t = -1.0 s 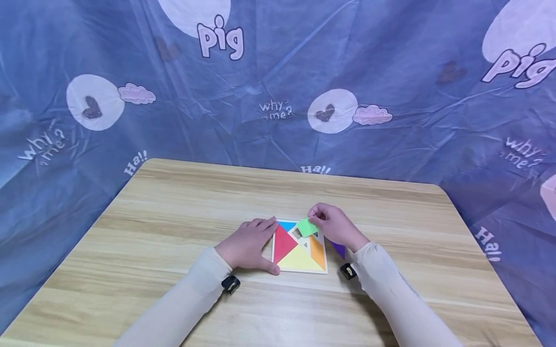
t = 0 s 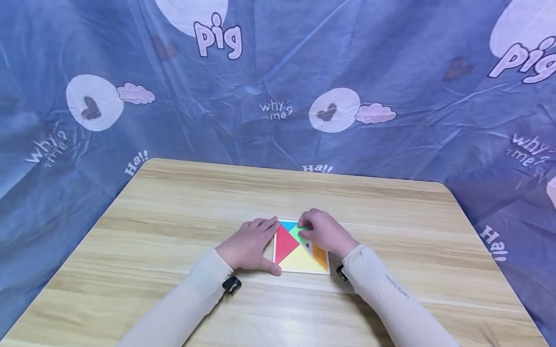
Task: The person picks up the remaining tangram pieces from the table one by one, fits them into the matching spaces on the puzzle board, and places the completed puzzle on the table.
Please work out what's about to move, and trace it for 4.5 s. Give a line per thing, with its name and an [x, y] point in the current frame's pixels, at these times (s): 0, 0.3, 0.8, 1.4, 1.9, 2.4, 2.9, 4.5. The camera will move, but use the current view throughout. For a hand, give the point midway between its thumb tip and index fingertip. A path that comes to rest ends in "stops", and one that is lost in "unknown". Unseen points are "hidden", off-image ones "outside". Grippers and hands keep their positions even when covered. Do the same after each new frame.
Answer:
purple triangle tangram piece: [342, 247] [342, 247] [342, 247] [342, 247] [342, 247] [341, 245] [341, 243] [354, 239]
right hand: [305, 234] [305, 244] [303, 247] [312, 236] [349, 224] [348, 238] [348, 249] [352, 242]

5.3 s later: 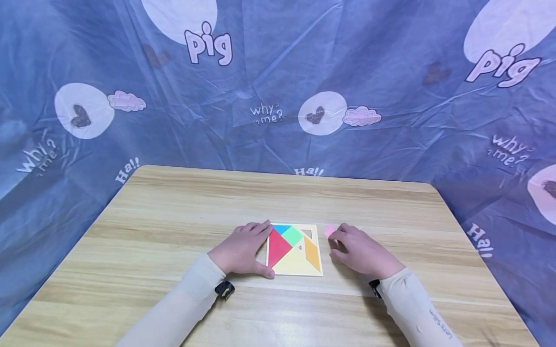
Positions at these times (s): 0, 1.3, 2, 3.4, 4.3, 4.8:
small pink triangle tangram piece: [330, 231] [332, 243] [335, 245] [330, 235] [307, 243] [299, 245]
right hand: [338, 250] [341, 247] [341, 252] [339, 233] [313, 239] [305, 239]

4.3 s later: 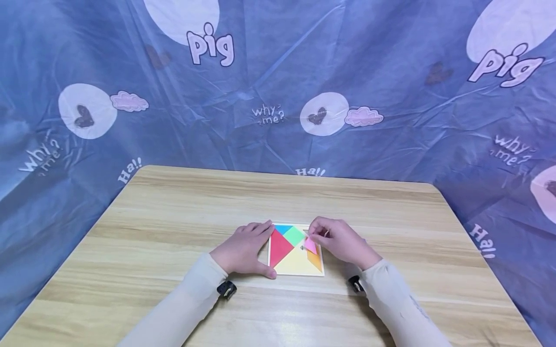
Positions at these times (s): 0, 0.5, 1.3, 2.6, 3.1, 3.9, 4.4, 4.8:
purple triangle tangram piece: hidden [361, 245] [361, 245] [361, 245] [360, 244] [359, 240] [356, 239] [352, 238]
right hand: [316, 241] [308, 241] [311, 251] [359, 236] [366, 245] [370, 247] [367, 244] [362, 241]

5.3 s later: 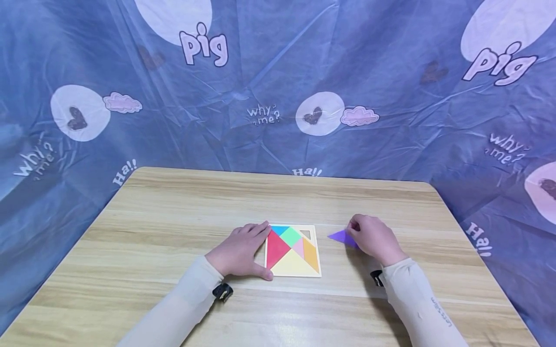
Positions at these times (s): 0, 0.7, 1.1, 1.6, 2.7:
purple triangle tangram piece: [345, 237] [327, 218] [310, 226] [306, 231] hidden
right hand: [356, 233] [340, 220] [326, 227] [318, 229] unknown

